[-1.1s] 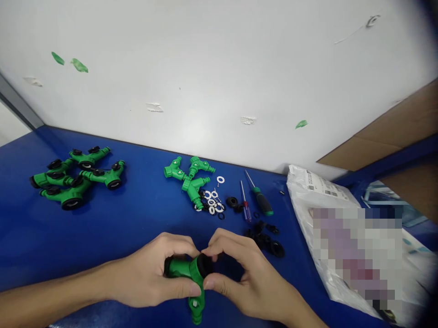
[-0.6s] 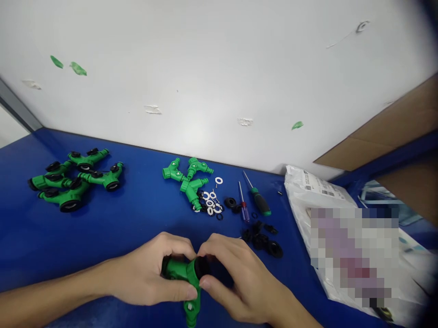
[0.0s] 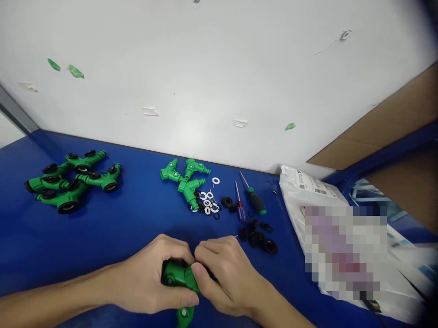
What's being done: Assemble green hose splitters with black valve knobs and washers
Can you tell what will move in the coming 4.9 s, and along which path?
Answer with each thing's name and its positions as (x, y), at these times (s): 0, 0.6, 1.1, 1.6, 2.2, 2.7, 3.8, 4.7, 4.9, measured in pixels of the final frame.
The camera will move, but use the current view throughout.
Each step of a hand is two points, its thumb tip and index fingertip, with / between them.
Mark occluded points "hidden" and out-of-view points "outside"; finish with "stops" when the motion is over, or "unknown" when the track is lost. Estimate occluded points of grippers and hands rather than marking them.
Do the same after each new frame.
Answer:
green Y-shaped hose splitter: (182, 279) (184, 271) (182, 267) (183, 259) (182, 256) (182, 254) (182, 258) stops
black threaded adapter ring: (199, 265) (198, 266) (197, 261) (195, 251) (192, 250) (191, 248) stops
white washer: hidden hidden (206, 208) (205, 230) (194, 249) (192, 246) (193, 249) hidden hidden
left hand: (197, 299)/(184, 289) (197, 289)/(190, 279) (197, 290)/(188, 277) (195, 275)/(191, 265) (197, 272)/(193, 257) (197, 270)/(191, 258) (196, 267)/(187, 265) stops
right hand: (193, 263)/(203, 280) (205, 232)/(211, 254) (208, 210)/(202, 206) (204, 232)/(205, 232) (200, 250)/(191, 254) (199, 257)/(189, 248) (196, 264)/(189, 257) (196, 265)/(187, 251) (194, 265)/(185, 255)

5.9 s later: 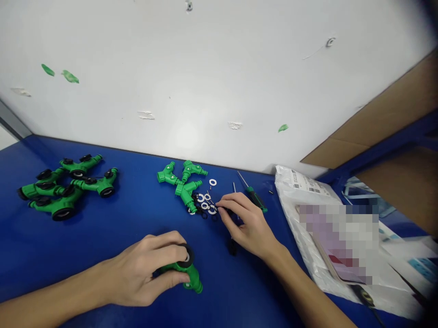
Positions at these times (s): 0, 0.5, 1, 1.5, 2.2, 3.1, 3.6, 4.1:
green Y-shaped hose splitter: (183, 270) (181, 254) (183, 228) (178, 227) (182, 243) (180, 246) (182, 250) (184, 246)
black threaded adapter ring: (185, 257) (182, 240) hidden hidden hidden hidden hidden hidden
white washer: (186, 257) (182, 240) hidden hidden hidden hidden hidden hidden
black valve knob: hidden hidden (234, 245) (224, 237) (193, 238) (194, 246) stops
left hand: (183, 274)/(188, 270) (181, 255)/(187, 224) (181, 227)/(182, 216) (184, 226)/(183, 215) (193, 247)/(194, 227) (185, 262)/(189, 242) (181, 257)/(198, 242) (192, 269)/(194, 247)
right hand: (222, 208)/(214, 208) (223, 209)/(221, 214) (238, 252)/(233, 233) (220, 234)/(220, 242) (197, 242)/(188, 232) (192, 254)/(198, 254) (190, 255)/(196, 249) (190, 263)/(189, 263)

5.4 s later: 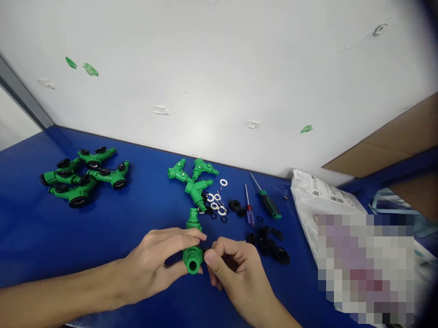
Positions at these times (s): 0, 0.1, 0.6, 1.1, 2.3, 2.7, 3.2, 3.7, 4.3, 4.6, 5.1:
green Y-shaped hose splitter: (194, 250) (194, 246) (194, 248) (195, 253) (189, 256) (195, 246) (195, 241) (192, 238) (193, 246) stops
black valve knob: (206, 255) (206, 250) (206, 247) (207, 252) (185, 240) (188, 240) (191, 243) (189, 238) (199, 254) stops
black valve knob: hidden hidden hidden hidden (255, 240) (253, 228) (226, 230) (224, 227) (209, 235) (209, 236) (210, 239)
left hand: (196, 267)/(206, 246) (201, 269)/(204, 243) (207, 269)/(202, 253) (206, 272)/(215, 253) (194, 234)/(189, 235) (192, 238)/(190, 235) (198, 248)/(191, 241) (200, 253)/(188, 236) (204, 267)/(197, 212) (206, 274)/(201, 216) (204, 281)/(206, 220)
right hand: (199, 249)/(213, 280) (200, 245)/(212, 275) (206, 251)/(207, 258) (206, 267)/(201, 247) (258, 236)/(256, 233) (247, 231)/(241, 229) (228, 226)/(221, 227) (226, 230)/(214, 222) (214, 233)/(207, 230) (218, 239)/(207, 234) (218, 245)/(206, 241)

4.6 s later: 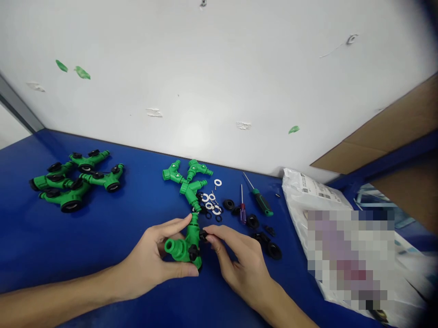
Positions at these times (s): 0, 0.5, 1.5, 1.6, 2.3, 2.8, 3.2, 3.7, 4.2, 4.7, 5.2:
green Y-shaped hose splitter: (188, 245) (187, 248) (187, 251) (186, 253) (189, 246) (187, 246) (190, 250) (188, 248) (188, 245) (185, 236) (185, 240)
black valve knob: (194, 252) (193, 256) (190, 262) (193, 266) (193, 261) (193, 258) (189, 255) (183, 251) (176, 241) (173, 233) (174, 233)
black valve knob: (203, 235) (203, 237) (203, 239) (203, 238) (202, 235) (201, 237) (202, 240) (203, 239) (201, 240) (197, 233) (197, 242)
left hand: (200, 272)/(196, 216) (199, 278)/(200, 219) (199, 279)/(203, 220) (199, 275)/(203, 217) (189, 255)/(203, 213) (200, 270)/(201, 220) (198, 268)/(206, 220) (199, 277)/(208, 222) (192, 267)/(198, 220) (193, 253)/(189, 214) (194, 258)/(190, 216)
right hand: (211, 237)/(201, 233) (211, 243)/(200, 240) (207, 243)/(199, 236) (207, 242)/(199, 238) (202, 227)/(200, 228) (204, 238)/(196, 230) (197, 234)/(200, 231) (202, 230)/(205, 222) (228, 209)/(225, 213) (231, 229)/(224, 231) (225, 221)/(220, 225)

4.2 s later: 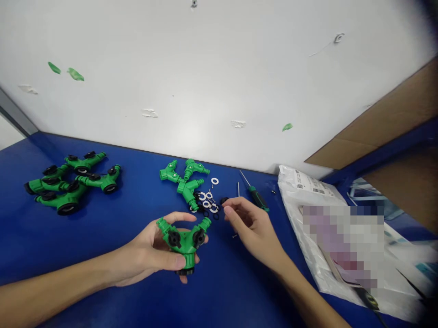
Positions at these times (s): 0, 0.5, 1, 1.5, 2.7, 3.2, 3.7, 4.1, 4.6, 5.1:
green Y-shaped hose splitter: (185, 243) (182, 234) (183, 239) (182, 240) (182, 241) (181, 240) (181, 241) (182, 243) (181, 248) (181, 252)
black valve knob: (174, 240) (171, 232) (171, 232) (171, 232) (170, 227) (170, 226) (169, 227) (170, 229) (170, 234) (171, 235)
black valve knob: (198, 238) (194, 231) (195, 240) (193, 241) (191, 241) (190, 239) (189, 240) (190, 243) (189, 251) (187, 254)
black rubber O-ring: hidden hidden hidden (220, 212) (212, 233) (213, 232) (213, 234) (214, 236) (216, 245) (216, 252)
small red and purple screwdriver: (239, 190) (239, 190) (242, 198) (244, 196) (239, 204) stops
left hand: (189, 263)/(195, 218) (190, 250)/(186, 213) (191, 255)/(188, 214) (189, 253)/(188, 215) (187, 251)/(190, 216) (186, 250)/(191, 216) (184, 252)/(192, 218) (184, 255)/(193, 219) (181, 266)/(195, 226) (177, 267)/(201, 231)
right hand: (224, 206)/(222, 210) (228, 226)/(221, 229) (222, 219)/(218, 222) (223, 214)/(219, 217) (210, 237)/(204, 226) (213, 236)/(207, 227) (209, 240)/(204, 225) (211, 242)/(211, 234) (216, 256)/(204, 233) (212, 272)/(203, 238)

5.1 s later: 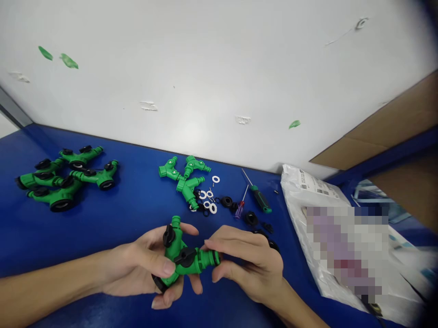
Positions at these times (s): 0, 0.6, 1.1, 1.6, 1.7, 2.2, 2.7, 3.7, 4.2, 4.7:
green Y-shaped hose splitter: (179, 256) (177, 264) (179, 239) (178, 245) (178, 246) (175, 257) (169, 284) (166, 287) (168, 291) (175, 284)
black valve knob: (168, 237) (167, 240) (168, 226) (167, 229) (168, 232) (168, 238) (166, 259) (164, 262) (165, 271) (171, 266)
black valve knob: (185, 258) (181, 267) (186, 244) (184, 250) (183, 253) (181, 267) (168, 303) (162, 310) (165, 318) (178, 306)
black rubber O-ring: (216, 258) (212, 272) (208, 238) (207, 248) (207, 252) (206, 275) hidden hidden hidden (206, 319)
black rubber O-ring: hidden hidden hidden hidden hidden (207, 205) (184, 236) (183, 238) (185, 246) (185, 238)
left hand: (174, 273)/(200, 233) (169, 282)/(203, 239) (179, 253)/(190, 220) (183, 269)/(187, 222) (184, 272)/(187, 224) (180, 296)/(190, 235) outside/(193, 268) outside/(193, 269) outside/(193, 278) outside/(194, 264)
right hand: (211, 279)/(203, 243) (209, 284)/(202, 264) outside unknown

